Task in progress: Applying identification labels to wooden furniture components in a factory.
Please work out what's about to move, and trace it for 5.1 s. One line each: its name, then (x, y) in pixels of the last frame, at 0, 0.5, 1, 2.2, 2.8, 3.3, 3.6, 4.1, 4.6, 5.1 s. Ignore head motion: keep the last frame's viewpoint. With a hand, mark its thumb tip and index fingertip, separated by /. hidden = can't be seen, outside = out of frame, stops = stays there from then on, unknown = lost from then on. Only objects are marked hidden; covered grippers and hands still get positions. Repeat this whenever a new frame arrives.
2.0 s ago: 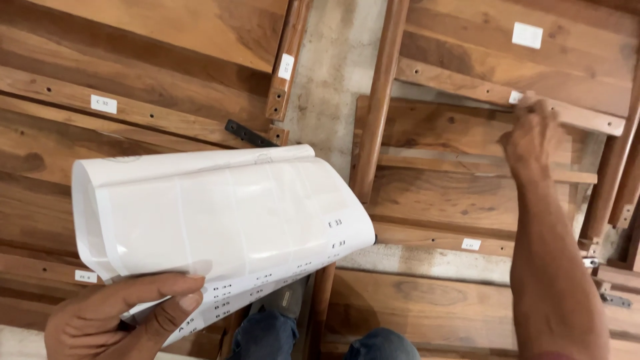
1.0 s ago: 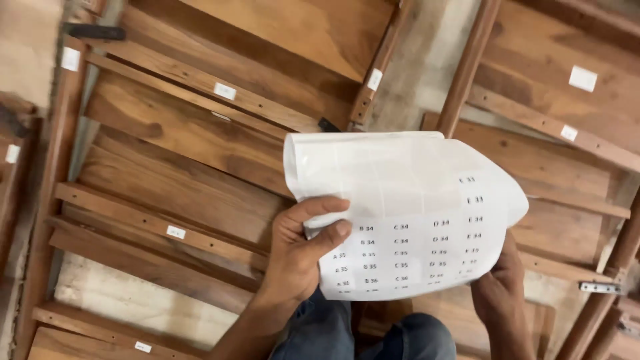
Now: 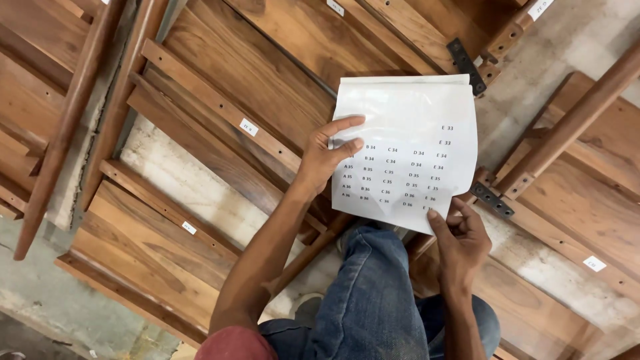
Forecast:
bundle of white label sheets: (405, 150) (409, 159) (405, 115) (420, 121) (412, 123) (366, 123) (364, 123) (362, 127) (360, 125) (361, 132)
left hand: (363, 144)/(363, 122) (336, 128)/(346, 102) (364, 151)/(353, 109) (403, 192)/(400, 137) (397, 193)/(405, 143) (354, 188)/(338, 133) stops
right hand: (433, 214)/(450, 200) (485, 218)/(499, 187) (576, 73)/(631, 21) (404, 191)/(403, 169) (412, 194)/(432, 155) (547, 115)/(583, 119) (529, 143)/(550, 156) (512, 143)/(528, 143) (447, 202)/(486, 186) (448, 184)/(449, 197)

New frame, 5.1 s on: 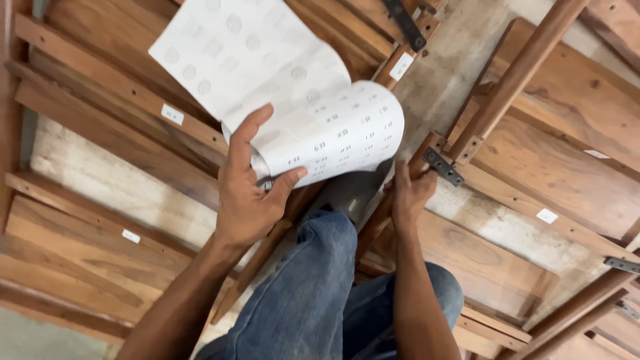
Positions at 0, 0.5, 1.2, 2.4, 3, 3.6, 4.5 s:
bundle of white label sheets: (295, 105) (293, 103) (305, 96) (312, 118) (339, 125) (334, 127) (329, 124)
small white label sticker: (294, 161) (288, 161) hidden hidden hidden (492, 126) (483, 126)
left hand: (301, 170)/(270, 107) (299, 170)/(265, 109) (313, 168)/(291, 110) (341, 146)/(355, 123) (323, 209)/(342, 154) (323, 207)/(328, 152) (324, 205)/(327, 150)
right hand: (407, 154)/(410, 168) (397, 169)/(404, 170) (379, 198)/(407, 193) unknown

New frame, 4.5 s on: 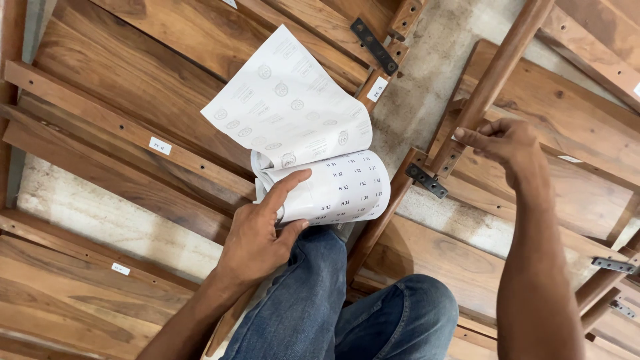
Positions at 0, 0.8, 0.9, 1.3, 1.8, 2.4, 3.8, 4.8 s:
bundle of white label sheets: (305, 145) (310, 143) (310, 143) (308, 145) (306, 145) (305, 143) (259, 116) (283, 125)
left hand: (305, 224)/(305, 170) (308, 223)/(308, 168) (308, 223)/(308, 168) (309, 223)/(310, 168) (309, 221)/(309, 167) (304, 215)/(303, 161) (260, 179)/(247, 139) (293, 193)/(283, 145)
right hand: (461, 137)/(473, 146) (477, 131)/(457, 132) (480, 128)/(454, 134) (456, 124)/(460, 137) (484, 131)/(454, 138) (470, 147)/(458, 147) (384, 213)/(413, 201) (379, 180)/(379, 183)

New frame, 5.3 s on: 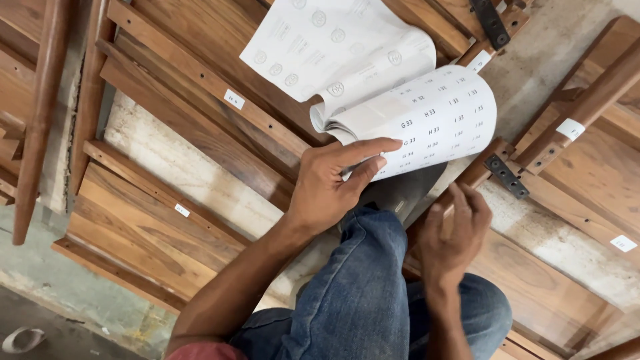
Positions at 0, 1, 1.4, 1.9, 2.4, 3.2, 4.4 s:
bundle of white label sheets: (385, 85) (375, 86) (374, 89) (376, 86) (387, 90) (372, 93) (375, 78)
small white label sticker: hidden hidden hidden hidden (407, 192) (474, 179) (467, 172)
left hand: (382, 165)/(392, 138) (382, 167)/(391, 124) (385, 169)/(395, 127) (385, 170)/(396, 126) (385, 169)/(389, 134) (364, 157)/(361, 121) (368, 146)/(363, 109)
right hand: (436, 206)/(460, 188) (396, 158)/(401, 144) (397, 163)/(397, 146) (401, 154)/(404, 153) (422, 197)/(426, 195) (483, 181)/(489, 184) (451, 208)/(471, 172)

